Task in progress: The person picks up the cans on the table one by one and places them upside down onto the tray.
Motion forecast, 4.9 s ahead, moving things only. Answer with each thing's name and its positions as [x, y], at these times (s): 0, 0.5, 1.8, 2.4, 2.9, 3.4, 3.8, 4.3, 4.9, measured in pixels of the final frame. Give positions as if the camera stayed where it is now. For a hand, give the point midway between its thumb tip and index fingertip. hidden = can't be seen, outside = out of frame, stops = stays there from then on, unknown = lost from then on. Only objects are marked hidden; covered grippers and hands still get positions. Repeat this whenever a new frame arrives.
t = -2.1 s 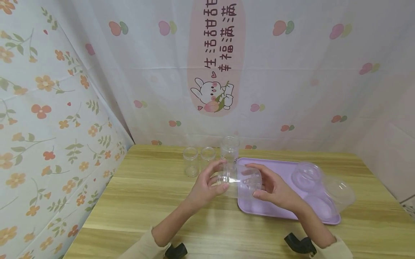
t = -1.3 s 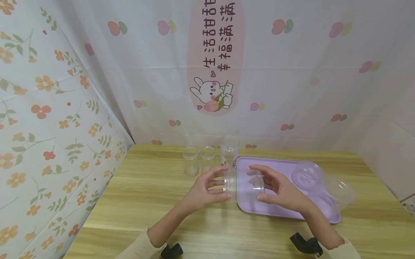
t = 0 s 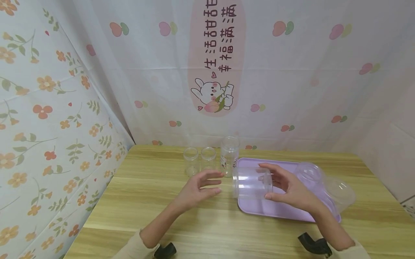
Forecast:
wide clear plastic jar: [252, 183] [255, 182] [261, 179] [263, 180] [265, 180] [267, 181] [270, 179] [276, 173] [277, 170]
left hand: [223, 182] [220, 184] [209, 181] [205, 179] [199, 175] [193, 171] [186, 167] [182, 163] [183, 155]
right hand: [265, 181] [269, 180] [274, 176] [276, 177] [276, 176] [275, 177] [277, 175] [280, 169] [280, 165]

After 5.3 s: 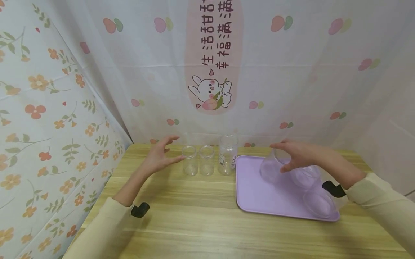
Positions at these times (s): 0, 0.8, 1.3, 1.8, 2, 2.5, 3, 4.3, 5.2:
slim clear plastic jar: [189, 160] [189, 160] [189, 160] [190, 159] [190, 159] [186, 160] [184, 160] [180, 162] [168, 166]
left hand: [184, 148] [190, 149] [196, 150] [196, 155] [196, 155] [192, 156] [188, 157] [181, 159] [167, 164]
right hand: [278, 161] [280, 160] [280, 160] [279, 160] [279, 160] [279, 159] [282, 154] [311, 148] [324, 155]

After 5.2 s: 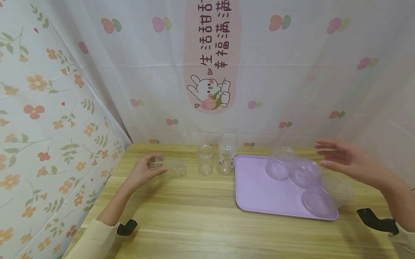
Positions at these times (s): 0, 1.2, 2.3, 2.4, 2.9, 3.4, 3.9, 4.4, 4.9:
slim clear plastic jar: [167, 166] [166, 169] [172, 169] [172, 169] [175, 169] [177, 167] [180, 167] [183, 167] [186, 167]
left hand: [166, 163] [163, 165] [167, 165] [168, 166] [169, 166] [172, 166] [175, 166] [178, 165] [180, 166]
right hand: [322, 154] [315, 157] [308, 159] [307, 159] [303, 160] [299, 160] [297, 161] [291, 160] [285, 160]

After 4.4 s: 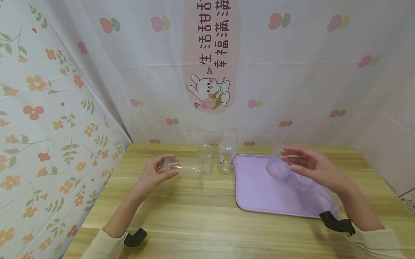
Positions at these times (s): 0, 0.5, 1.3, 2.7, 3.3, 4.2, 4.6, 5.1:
slim clear plastic jar: [183, 167] [186, 167] [192, 166] [200, 167] [205, 167] [210, 167] [212, 167] [214, 167]
left hand: [178, 165] [181, 165] [187, 165] [194, 166] [199, 167] [204, 167] [206, 167] [208, 167]
right hand: [291, 159] [286, 160] [278, 160] [264, 164] [258, 166] [255, 168] [251, 168] [246, 168]

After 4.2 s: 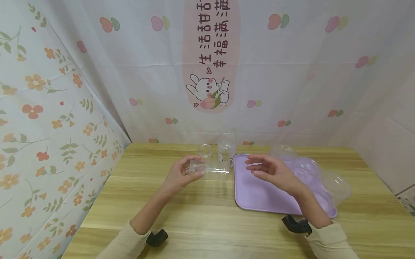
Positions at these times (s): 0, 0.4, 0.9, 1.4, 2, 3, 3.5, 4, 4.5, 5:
slim clear plastic jar: [209, 167] [211, 166] [213, 166] [216, 167] [222, 169] [224, 174] [232, 175] [238, 174] [244, 174] [250, 173]
left hand: [204, 167] [205, 167] [207, 167] [211, 167] [216, 169] [215, 174] [208, 171] [202, 168] [198, 164] [198, 161]
right hand: [254, 167] [250, 167] [245, 168] [241, 169] [236, 172] [237, 175] [245, 175] [250, 175] [256, 175] [261, 174]

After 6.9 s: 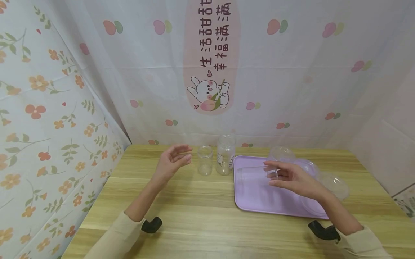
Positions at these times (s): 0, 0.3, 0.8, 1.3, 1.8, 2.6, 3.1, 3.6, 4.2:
slim clear plastic jar: [259, 175] [258, 176] [261, 178] [265, 178] [270, 178] [280, 180] [284, 181] [287, 182] [289, 183]
left hand: [191, 152] [189, 152] [190, 153] [190, 150] [195, 148] [202, 148] [205, 149] [210, 150] [212, 155]
right hand: [271, 174] [270, 174] [273, 174] [277, 173] [280, 172] [282, 178] [284, 179] [287, 179] [290, 180]

